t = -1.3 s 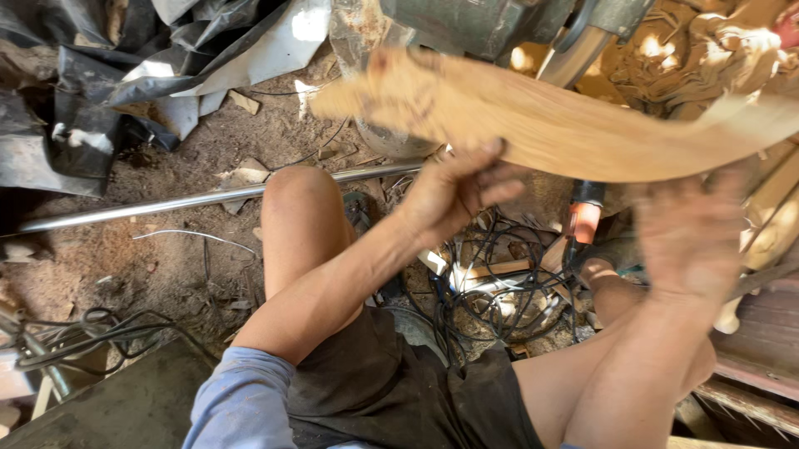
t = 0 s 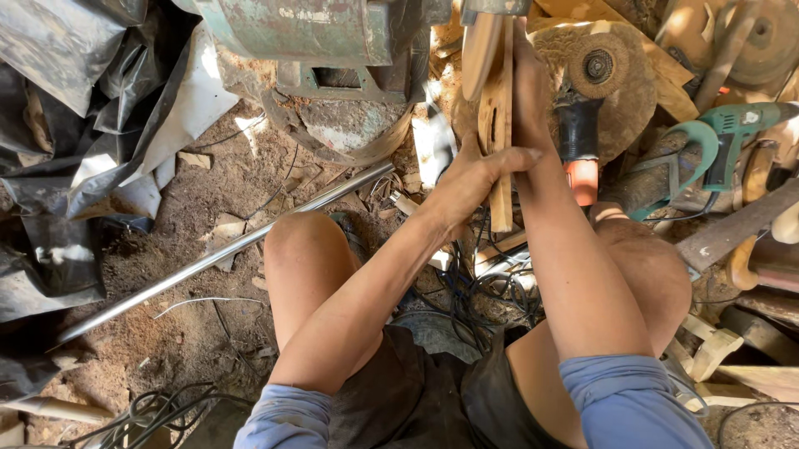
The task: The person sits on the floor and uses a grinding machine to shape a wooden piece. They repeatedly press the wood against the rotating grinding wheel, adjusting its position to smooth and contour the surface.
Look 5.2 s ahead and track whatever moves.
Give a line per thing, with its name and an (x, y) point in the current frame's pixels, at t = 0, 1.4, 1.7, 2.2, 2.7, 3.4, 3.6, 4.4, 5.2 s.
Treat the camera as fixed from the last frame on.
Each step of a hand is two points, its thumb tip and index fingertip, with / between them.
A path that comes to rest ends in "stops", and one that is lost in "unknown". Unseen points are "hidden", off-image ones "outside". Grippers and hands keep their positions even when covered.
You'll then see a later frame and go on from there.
curved wooden knife sheath: (498, 94) (471, 88) (469, 100) (493, 120) (530, 106) (493, 101) (492, 101) (477, 98) (470, 125)
left hand: (531, 160)/(511, 134) (494, 178)/(482, 172) (491, 198)/(479, 193) (504, 258)/(448, 219) (514, 235)/(451, 175) (517, 161)/(488, 136) (514, 150)/(488, 133) (493, 221)/(457, 189) (487, 281)/(449, 237)
right hand: (530, 28)/(493, 50) (493, 60)/(461, 57) (489, 77)/(457, 89) (537, 110)/(493, 105) (585, 79)/(539, 62) (521, 33)/(488, 45) (520, 35)/(485, 54) (499, 76)/(474, 67) (483, 134)/(474, 112)

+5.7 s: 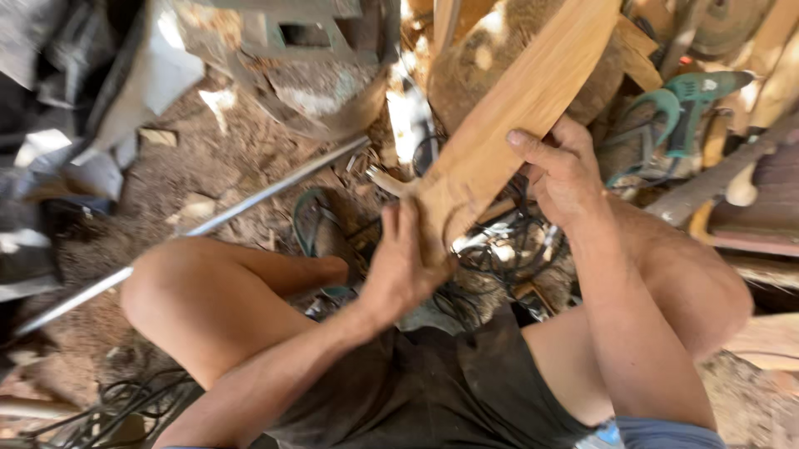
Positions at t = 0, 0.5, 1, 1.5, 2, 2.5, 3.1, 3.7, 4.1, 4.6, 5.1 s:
curved wooden knife sheath: (531, 97) (555, 129) (509, 124) (405, 146) (355, 133) (385, 130) (533, 139) (533, 14) outside outside (470, 1)
left hand: (454, 268)/(406, 191) (374, 182)/(365, 141) (431, 202)/(440, 187) (323, 146)/(333, 141) (255, 102)/(264, 109) (328, 112)/(325, 81) (482, 203)/(438, 130) (499, 154)/(469, 104) (476, 89)/(445, 75) (470, 79)/(444, 64) (467, 85)/(443, 68)
right hand: (517, 137)/(507, 119) (535, 160)/(527, 131) (516, 162)/(515, 133) (478, 181)/(473, 151) (505, 168)/(462, 159) (511, 183)/(457, 164) (563, 211)/(518, 130) (561, 12)/outside outside outside outside

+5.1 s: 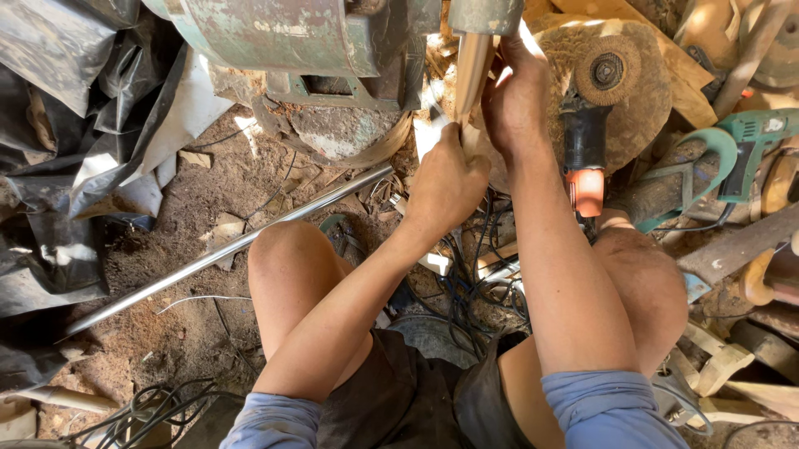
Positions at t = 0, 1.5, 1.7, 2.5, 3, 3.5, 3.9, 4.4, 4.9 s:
curved wooden knife sheath: (481, 72) (478, 70) (479, 72) (464, 93) (505, 74) (481, 76) (479, 73) (472, 75) (470, 80)
left hand: (470, 160)/(451, 134) (470, 152)/(449, 127) (469, 155)/(449, 128) (450, 206)/(435, 179) (456, 218)/(445, 189) (470, 161)/(454, 145) (471, 145)/(452, 127) (468, 143)/(447, 126) (464, 153)/(444, 134)
right hand: (507, 35)/(481, 35) (487, 26)/(472, 34) (487, 28)/(475, 25) (475, 80)/(454, 92) (546, 78)/(507, 58) (504, 31)/(479, 34) (493, 43)/(474, 32) (485, 41)/(473, 55) (481, 42)/(462, 47)

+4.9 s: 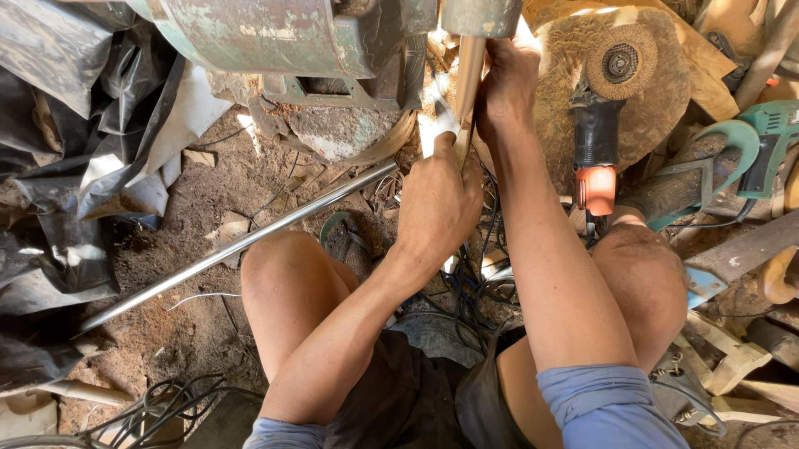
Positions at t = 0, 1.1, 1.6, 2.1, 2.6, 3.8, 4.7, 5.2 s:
curved wooden knife sheath: (474, 77) (465, 94) (504, 98) (496, 89) (480, 77) (468, 108) (470, 140) (510, 145)
left hand: (466, 159)/(446, 137) (447, 227)/(432, 209) (468, 259)/(435, 223) (455, 245)/(448, 211) (467, 181)/(457, 161) (449, 253)/(442, 223) (442, 298)/(430, 262) (473, 301)/(429, 248)
right hand: (487, 34)/(467, 39) (476, 96)/(463, 82) (540, 103)/(503, 81) (516, 95)/(499, 78) (503, 30)/(484, 21) (478, 96)/(477, 67) (491, 146)/(478, 108) (575, 129)/(519, 99)

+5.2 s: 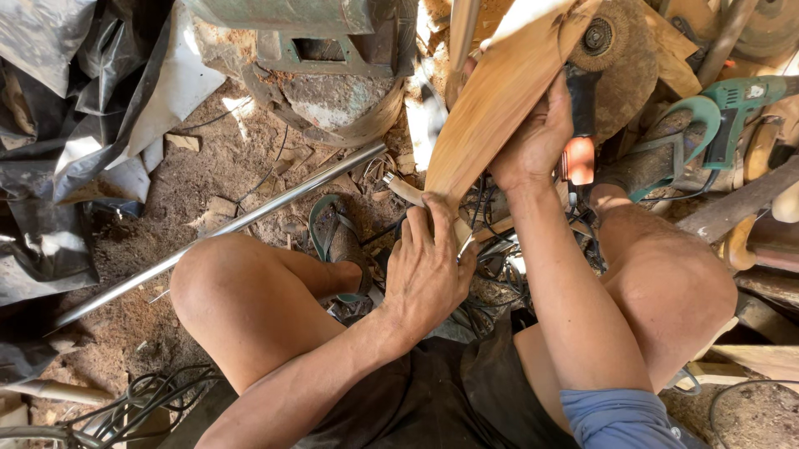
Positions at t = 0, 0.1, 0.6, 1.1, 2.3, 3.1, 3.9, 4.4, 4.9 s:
curved wooden knife sheath: (506, 87) (504, 86) (520, 61) (499, 27) (476, 27) (473, 45) (471, 65) (461, 84) (525, 78)
left hand: (472, 247)/(429, 194) (478, 246)/(430, 192) (479, 204)/(436, 160) (480, 130)/(466, 119) (474, 93)/(459, 94) (460, 149)/(454, 152) (454, 198)/(437, 178) (441, 225)/(429, 217) (491, 252)/(461, 193)
right hand: (566, 71)/(512, 46) (567, 67)/(515, 39) (589, 35)/(540, 8) outside outside (486, 5)/(466, 1) (479, 61)/(474, 33) (465, 91)/(467, 61) (575, 75)/(519, 47)

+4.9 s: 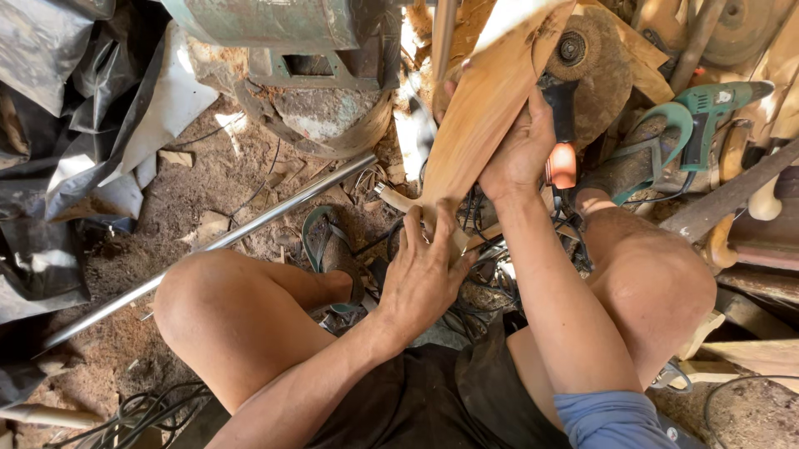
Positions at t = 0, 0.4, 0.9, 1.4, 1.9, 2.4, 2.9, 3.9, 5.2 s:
curved wooden knife sheath: (493, 90) (495, 90) (495, 91) (487, 85) (475, 74) (458, 69) (458, 61) (448, 70) (497, 118)
left hand: (470, 254)/(439, 198) (469, 257)/(436, 191) (474, 256)/(429, 187) (464, 233)/(429, 170) (459, 220)/(438, 179) (455, 185)/(434, 156) (468, 134)/(450, 127) (452, 151)/(455, 155) (466, 257)/(433, 218)
right hand: (539, 86)/(489, 62) (543, 86)/(492, 62) (545, 87)/(492, 60) (528, 83)/(487, 63) (499, 68)/(482, 47) (482, 42)/(454, 44) (481, 14)/(456, 22) (459, 22)/(447, 55) (557, 98)/(508, 75)

